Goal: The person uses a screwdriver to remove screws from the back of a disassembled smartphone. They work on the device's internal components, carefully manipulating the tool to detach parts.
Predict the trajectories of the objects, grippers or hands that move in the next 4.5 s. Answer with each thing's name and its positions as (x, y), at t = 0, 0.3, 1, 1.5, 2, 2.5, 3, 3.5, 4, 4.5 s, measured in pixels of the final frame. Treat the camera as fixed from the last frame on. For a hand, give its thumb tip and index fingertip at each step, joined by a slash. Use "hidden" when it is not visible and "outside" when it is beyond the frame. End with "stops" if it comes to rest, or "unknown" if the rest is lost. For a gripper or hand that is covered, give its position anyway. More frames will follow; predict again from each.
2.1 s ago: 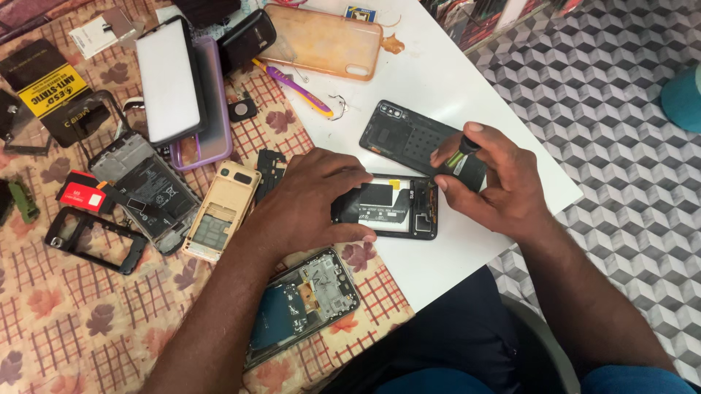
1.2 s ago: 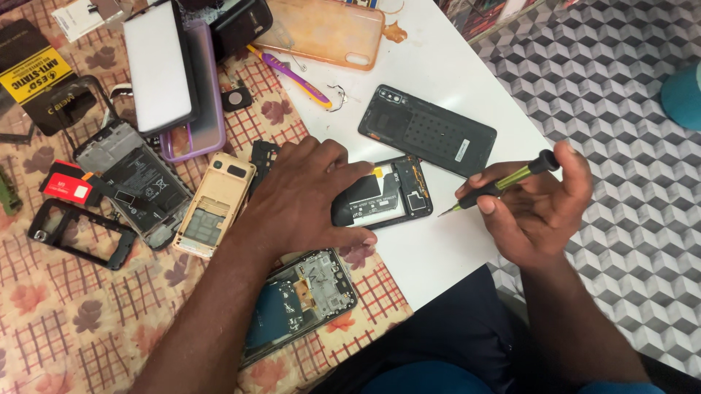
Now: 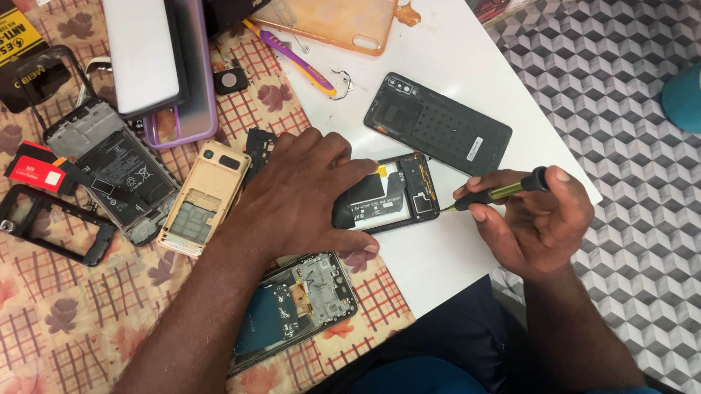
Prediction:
green and black screwdriver: (495, 194) (493, 194) (485, 189) (477, 194) (479, 189) (484, 190) (482, 200) (485, 204) (479, 204) (396, 310)
left hand: (375, 261)/(369, 166) (373, 260)/(368, 168) (373, 260)/(371, 165) (369, 257)/(369, 169) (371, 259)/(370, 170) (368, 258)/(368, 171) (370, 258)/(369, 171) (369, 257)/(371, 170) (367, 257)/(369, 171) (364, 252)/(365, 168)
right hand: (480, 207)/(553, 173) (480, 207)/(544, 169) (464, 204)/(526, 149) (460, 213)/(503, 159) (457, 212)/(518, 159) (463, 206)/(524, 154) (456, 219)/(520, 171) (478, 205)/(525, 168) (464, 207)/(505, 174) (411, 285)/(412, 282)

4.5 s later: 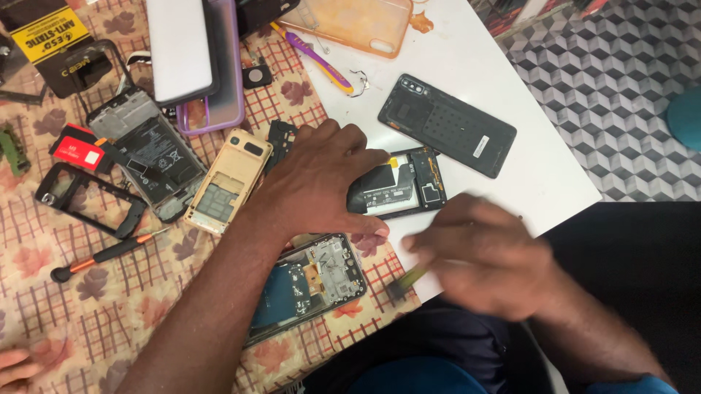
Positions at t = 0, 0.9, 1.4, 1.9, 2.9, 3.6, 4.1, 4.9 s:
green and black screwdriver: (412, 278) (86, 357) (7, 372) hidden hidden hidden hidden hidden
orange and black screwdriver: (107, 254) (107, 254) (247, 193) (440, 109) (504, 173) (503, 179) (496, 181) (495, 168)
right hand: (424, 264)/(426, 258) (84, 324)/(101, 316) (119, 277)/(96, 263) (428, 167)/(450, 106) (489, 190)/(549, 139) (483, 197)/(540, 145) (480, 196)/(529, 149) (483, 189)/(525, 142)

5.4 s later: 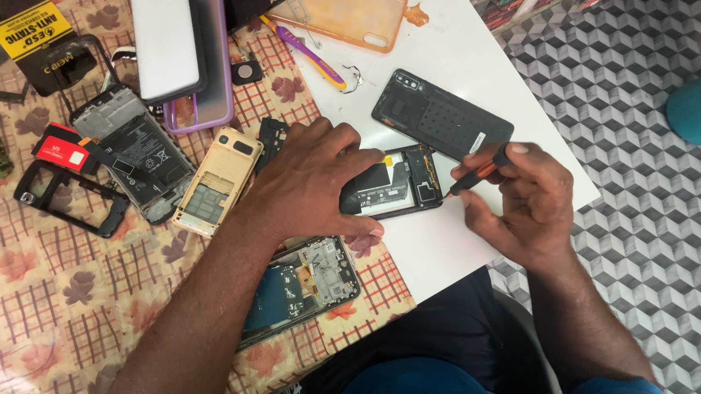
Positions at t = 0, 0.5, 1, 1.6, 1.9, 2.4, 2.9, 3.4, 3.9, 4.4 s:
orange and black screwdriver: (480, 174) (479, 175) (500, 175) (443, 197) (431, 199) (429, 197) (509, 160) (489, 162) (475, 175) (490, 164)
right hand: (458, 201)/(509, 151) (455, 198)/(512, 148) (494, 182)/(529, 117) (445, 210)/(431, 160) (438, 202)/(423, 161) (440, 204)/(426, 165) (481, 176)/(483, 173) (479, 173)/(506, 121) (464, 189)/(489, 135) (482, 171)/(511, 123)

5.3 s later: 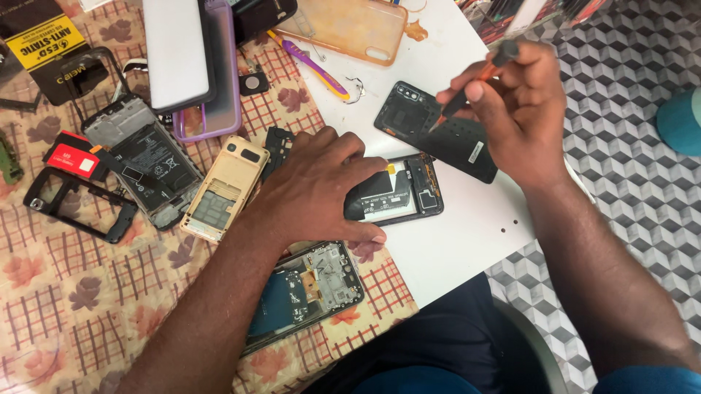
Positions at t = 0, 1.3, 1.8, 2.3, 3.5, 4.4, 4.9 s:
orange and black screwdriver: (474, 85) (458, 134) (455, 132) (453, 133) (455, 133) (456, 136) (456, 140)
right hand: (475, 87)/(496, 62) (453, 147)/(478, 99) (448, 150)/(484, 103) (443, 157)/(480, 107) (443, 164)/(484, 108) (442, 163)/(479, 111) (452, 158)/(477, 112)

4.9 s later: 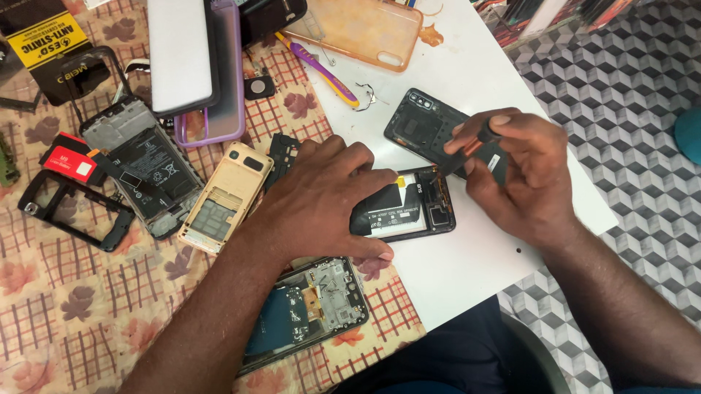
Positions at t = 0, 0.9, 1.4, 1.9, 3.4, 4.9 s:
orange and black screwdriver: (469, 149) (469, 146) (480, 142) (482, 132) (468, 143) (477, 141)
right hand: (464, 167)/(493, 122) (465, 170)/(498, 123) (461, 160)/(511, 111) (470, 147)/(522, 98) (458, 174)/(496, 118) (461, 163)/(508, 112)

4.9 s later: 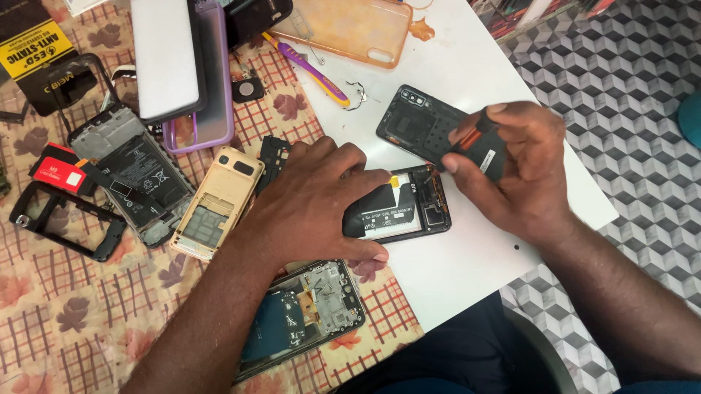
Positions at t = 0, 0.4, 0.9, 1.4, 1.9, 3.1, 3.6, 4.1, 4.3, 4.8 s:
orange and black screwdriver: (464, 140) (461, 140) (455, 152) (455, 142) stops
right hand: (451, 162)/(493, 110) (450, 166)/(482, 117) (451, 177)/(475, 129) (444, 167)/(473, 113) (450, 166)/(473, 120) (449, 164)/(487, 116) (451, 161)/(480, 114) (454, 155)/(482, 109) (450, 155)/(481, 110) (456, 159)/(482, 117)

